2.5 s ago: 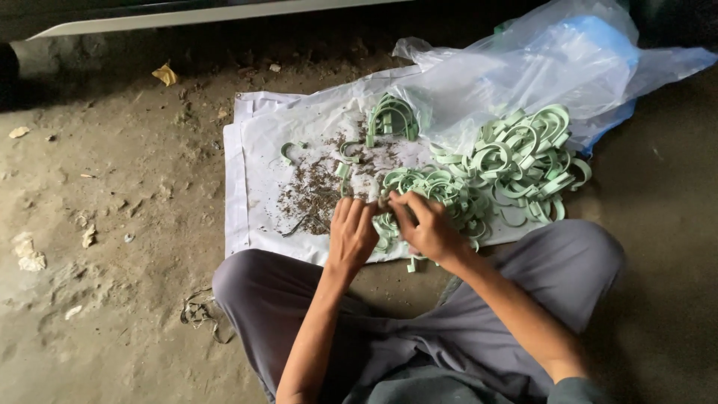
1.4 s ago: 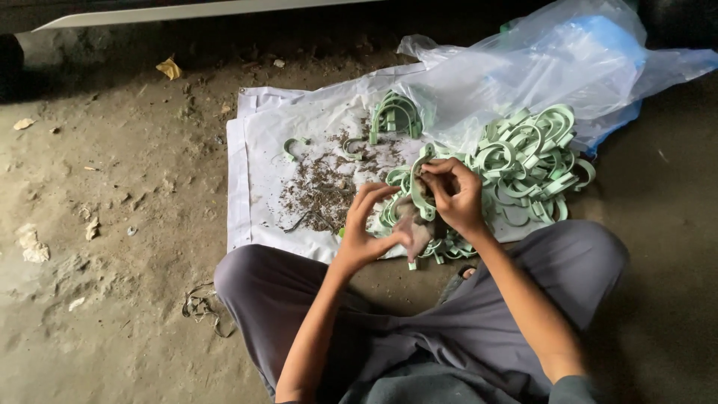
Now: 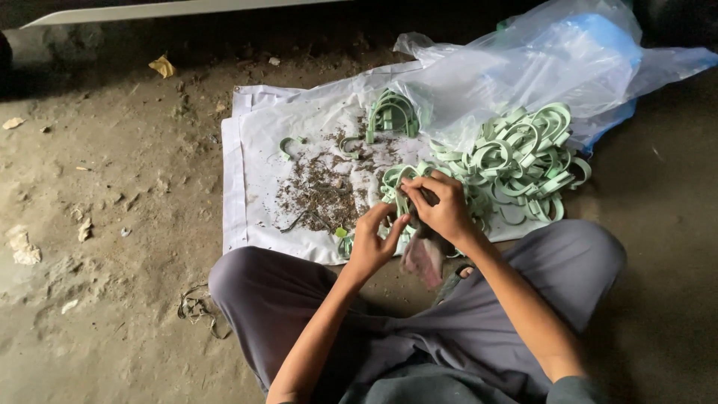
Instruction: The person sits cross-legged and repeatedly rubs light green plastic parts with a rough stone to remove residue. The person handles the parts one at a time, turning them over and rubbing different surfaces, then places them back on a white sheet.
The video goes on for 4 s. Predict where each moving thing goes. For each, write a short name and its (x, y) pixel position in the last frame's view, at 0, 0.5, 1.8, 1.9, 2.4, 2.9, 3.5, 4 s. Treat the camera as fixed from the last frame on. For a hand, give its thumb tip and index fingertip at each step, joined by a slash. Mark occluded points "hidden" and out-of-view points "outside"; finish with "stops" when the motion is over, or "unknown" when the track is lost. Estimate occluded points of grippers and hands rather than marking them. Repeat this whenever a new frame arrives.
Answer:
dirty brown rag: (425, 247) (429, 229) (426, 228) (419, 237) (397, 237) (388, 234) (399, 227) (400, 234)
light green curved plastic clip: (401, 200) (405, 202) (379, 202) (379, 203) (374, 201) (372, 191) (388, 202) (367, 196)
left hand: (407, 216)/(402, 216) (409, 221)/(404, 229) (377, 201)/(371, 187) (374, 202)/(369, 189) (375, 202)/(368, 195) (381, 202)/(372, 187) (403, 218)/(394, 212) (373, 202)/(363, 182)
right hand: (403, 187)/(405, 189) (406, 185)/(406, 185) (415, 191)/(418, 174) (407, 196)/(409, 186) (395, 206)/(406, 215) (389, 215)/(398, 218) (396, 208)/(400, 209) (397, 212)/(390, 189)

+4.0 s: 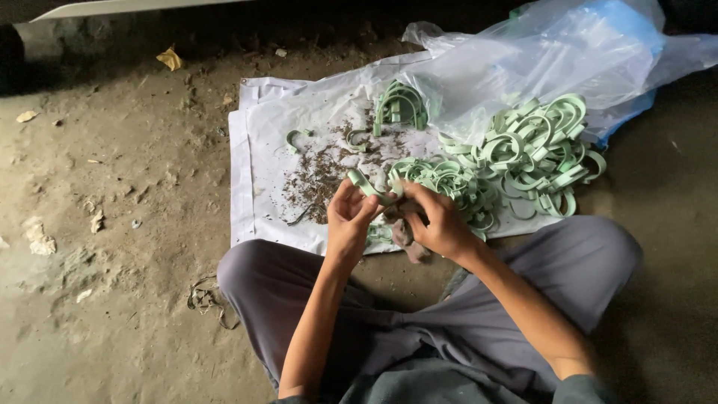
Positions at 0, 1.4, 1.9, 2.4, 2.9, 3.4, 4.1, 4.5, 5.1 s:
dirty brown rag: (406, 228) (436, 218) (443, 213) (447, 215) (440, 205) (450, 197) (419, 240) (419, 221) (344, 179)
light green curved plastic clip: (372, 189) (411, 201) (417, 210) (432, 222) (388, 192) (377, 191) (397, 188) (434, 146) hidden
left hand: (379, 195)/(369, 175) (397, 220)/(405, 226) (398, 223)/(405, 235) (415, 237)/(415, 245) (372, 214)/(380, 225) (367, 200)/(383, 194) (388, 204)/(395, 183) (423, 219)/(417, 220) (349, 185)/(351, 204)
right hand: (403, 205)/(397, 181) (425, 188)/(429, 195) (449, 177)/(453, 188) (437, 187)/(443, 191) (447, 185)/(453, 192) (447, 170)/(441, 157) (412, 197)/(410, 193) (451, 159)/(441, 167) (446, 175)/(455, 167)

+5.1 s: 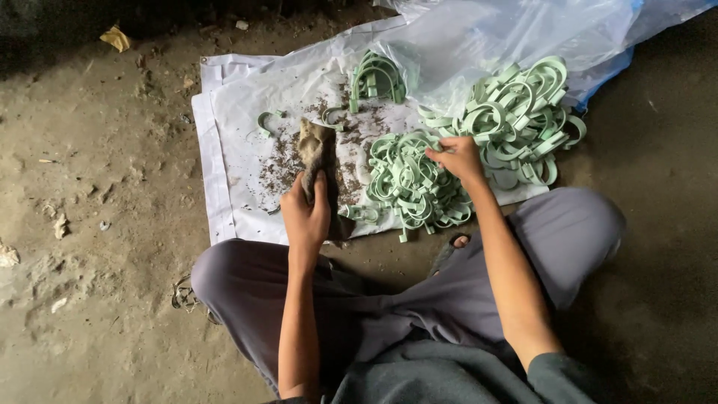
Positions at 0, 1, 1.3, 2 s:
light green curved plastic clip: hidden (399, 171) (396, 183) (416, 209)
right hand: (427, 152)/(436, 143) (411, 186)/(422, 174) (414, 186)/(423, 185) (431, 149)/(440, 152)

